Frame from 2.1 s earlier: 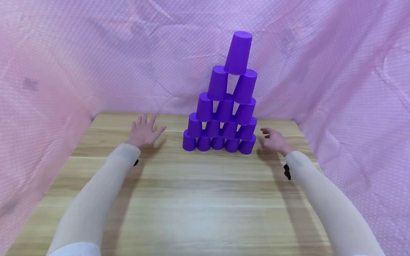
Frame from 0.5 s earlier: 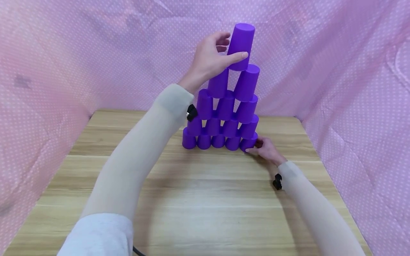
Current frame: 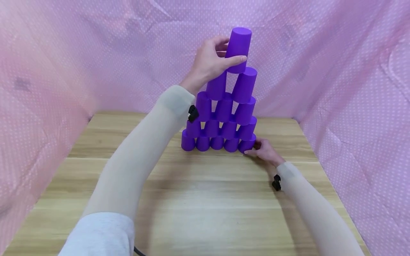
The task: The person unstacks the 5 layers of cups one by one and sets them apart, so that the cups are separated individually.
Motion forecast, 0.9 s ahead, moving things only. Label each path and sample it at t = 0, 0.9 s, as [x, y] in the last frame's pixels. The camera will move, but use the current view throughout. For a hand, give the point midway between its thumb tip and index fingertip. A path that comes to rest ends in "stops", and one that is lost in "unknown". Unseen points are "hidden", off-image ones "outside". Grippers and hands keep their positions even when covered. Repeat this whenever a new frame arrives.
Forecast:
purple plastic cup: [238, 50] [218, 38]
left hand: [237, 46] [220, 38]

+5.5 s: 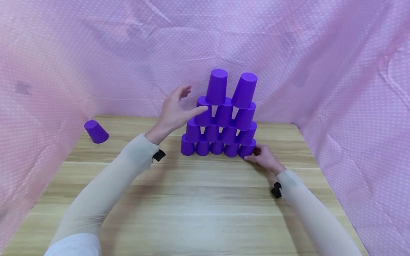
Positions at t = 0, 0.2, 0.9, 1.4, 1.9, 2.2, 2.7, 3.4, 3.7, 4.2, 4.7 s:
purple plastic cup: [217, 87] [217, 87] [217, 85] [215, 85] [171, 81] [154, 100] [131, 124] [114, 134] stops
left hand: [196, 95] [204, 90] [216, 85] [213, 83] [169, 81] [150, 99] [124, 123] [107, 134] stops

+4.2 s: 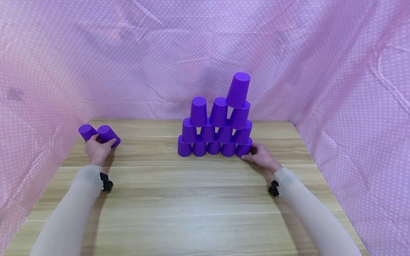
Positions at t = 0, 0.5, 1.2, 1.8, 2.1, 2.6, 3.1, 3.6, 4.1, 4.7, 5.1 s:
purple plastic cup: [238, 90] [238, 90] [238, 90] [238, 90] [238, 90] [238, 90] [238, 90] [231, 83] [197, 79] [161, 103] [149, 118]
left hand: [101, 137] [102, 136] [134, 103] [191, 93] [212, 90] [236, 85] [239, 84] [235, 81] [197, 75] [160, 100] [146, 116]

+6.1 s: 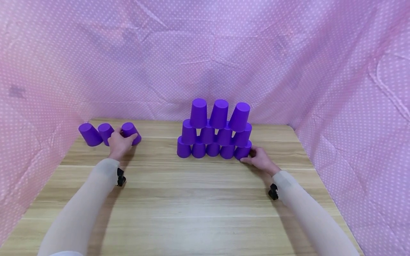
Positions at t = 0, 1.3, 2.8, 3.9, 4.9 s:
purple plastic cup: [199, 113] [199, 113] [199, 112] [178, 110] [153, 130]
left hand: [125, 131] [123, 115] [197, 113] [179, 109] [150, 128]

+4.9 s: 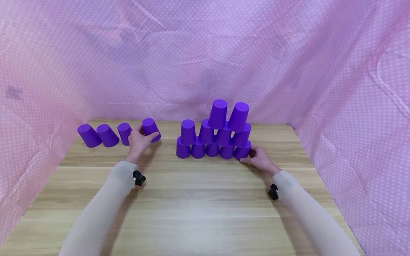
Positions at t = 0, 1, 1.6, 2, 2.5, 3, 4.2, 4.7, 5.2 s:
purple plastic cup: [218, 114] [218, 114] [218, 114] [218, 114] [218, 114] [218, 114] [209, 112] [179, 117] [158, 131]
left hand: [149, 129] [139, 132] [140, 123] [142, 109] [180, 108] [204, 110] [207, 108] [176, 113] [155, 127]

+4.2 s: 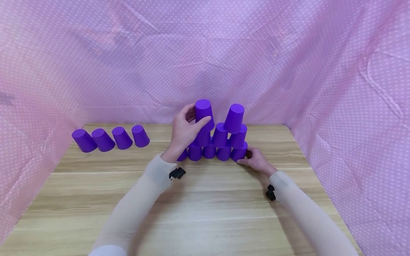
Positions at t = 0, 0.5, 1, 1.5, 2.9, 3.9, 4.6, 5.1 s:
purple plastic cup: [204, 114] [174, 120] [154, 134] [133, 148] [82, 155] hidden [84, 155] [84, 155]
left hand: [202, 110] [171, 116] [150, 130] [128, 144] [74, 154] [86, 130] [154, 121] [184, 114]

